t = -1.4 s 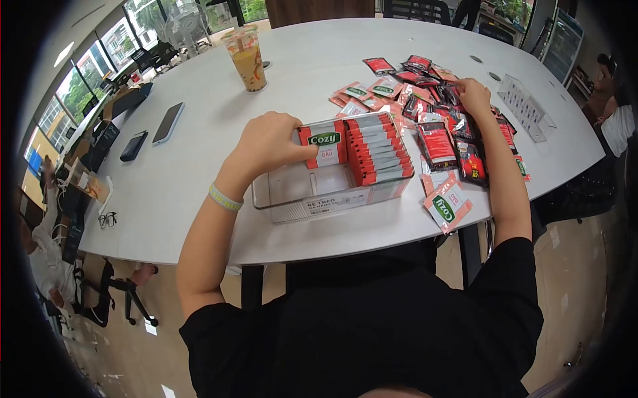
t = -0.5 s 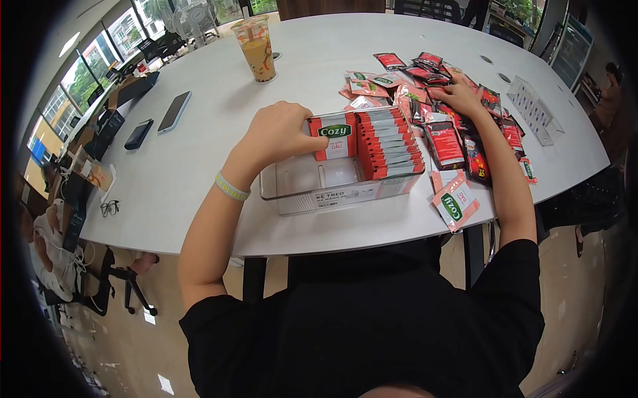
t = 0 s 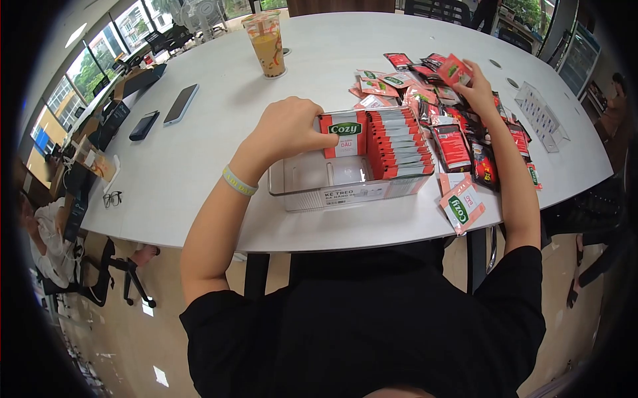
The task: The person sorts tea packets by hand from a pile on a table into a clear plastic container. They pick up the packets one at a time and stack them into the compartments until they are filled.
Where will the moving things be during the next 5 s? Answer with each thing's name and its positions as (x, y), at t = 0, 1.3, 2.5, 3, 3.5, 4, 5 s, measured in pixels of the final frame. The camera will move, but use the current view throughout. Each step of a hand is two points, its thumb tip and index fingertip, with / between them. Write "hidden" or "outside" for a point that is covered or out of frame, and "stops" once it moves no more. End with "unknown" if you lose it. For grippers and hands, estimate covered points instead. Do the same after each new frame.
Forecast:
red Cozy tea packet: (454, 71) (344, 108) (341, 135) (339, 129) (339, 138) (354, 139) (354, 139)
left hand: (331, 141)/(312, 129) (319, 141)/(321, 110) (331, 149)/(311, 130) (334, 149)/(313, 134) (338, 151)/(312, 132) (348, 130)/(315, 130) (342, 116)/(308, 134)
right hand: (454, 84)/(461, 63) (359, 108)/(335, 69) (363, 147)/(335, 106) (364, 144)/(332, 107) (445, 80)/(442, 52) (475, 95)/(476, 87) (482, 98)/(490, 102)

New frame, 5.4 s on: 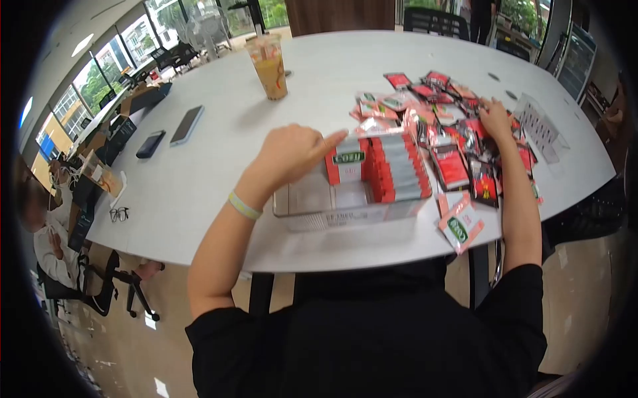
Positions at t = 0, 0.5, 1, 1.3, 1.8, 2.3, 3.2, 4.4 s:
pink tea packet with fruit picture: hidden hidden (419, 118) (419, 118) (418, 120) (417, 122) (419, 111) (394, 117)
left hand: (341, 135)/(310, 160) (341, 139)/(310, 161) (342, 142)/(312, 162) (341, 140)/(309, 163) (348, 144)/(319, 167) stops
right hand: (479, 111)/(482, 101) (442, 90)/(439, 88) (441, 89)/(451, 73) (430, 96)/(439, 92) (397, 118)/(396, 101) (429, 123)/(427, 106) (421, 128)/(422, 98) (494, 104)/(491, 109)

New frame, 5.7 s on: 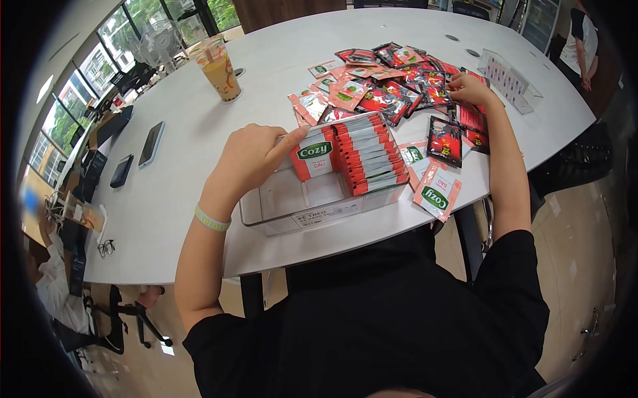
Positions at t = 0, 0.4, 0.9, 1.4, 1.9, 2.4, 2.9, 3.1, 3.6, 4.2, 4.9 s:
red Cozy tea packet: hidden (454, 79) (390, 52) (307, 101) (300, 138) (318, 157) (322, 155) (323, 156) (311, 158) hidden hidden
red Cozy tea packet: (507, 144) (507, 144) (507, 144) (507, 144) (507, 144) (507, 144) (507, 144) (508, 144) (502, 89) (308, 163) (317, 157)
left hand: (298, 129)/(280, 149) (299, 133)/(280, 153) (302, 125)/(287, 114) (292, 117)/(292, 110) (286, 130)/(284, 123) (310, 155)/(299, 148) (310, 149)/(295, 140) (313, 148)/(294, 141) (289, 116)/(287, 121) (270, 120)/(285, 113) (309, 167)/(301, 134)
right hand: (450, 97)/(450, 93) (450, 76)/(452, 76) (411, 47)/(399, 52) (349, 94)/(335, 80) (450, 40)/(444, 41) (493, 74)/(495, 78) (507, 103)/(515, 95) (509, 142)/(525, 138) (507, 102)/(511, 88) (332, 156)/(313, 129) (332, 96)/(332, 61)

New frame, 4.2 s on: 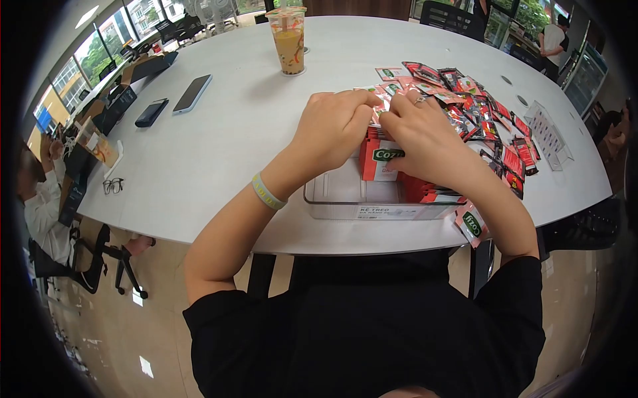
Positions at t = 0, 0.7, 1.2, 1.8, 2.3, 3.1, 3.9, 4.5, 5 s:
left hand: (360, 106)/(369, 104) (378, 164)/(374, 129) (379, 164)/(371, 129) (378, 163)/(372, 130) (381, 164)/(374, 129) (383, 163)/(373, 130) (382, 162)/(374, 131) (382, 164)/(371, 130) (381, 163)/(369, 130)
right hand: (399, 160)/(391, 128) (417, 104)/(420, 71) (460, 106)/(476, 108) (428, 69)/(429, 73) (461, 88)/(468, 97) (470, 80)/(473, 89) (469, 113)/(464, 96) (455, 120)/(468, 118) (440, 136)/(435, 116)

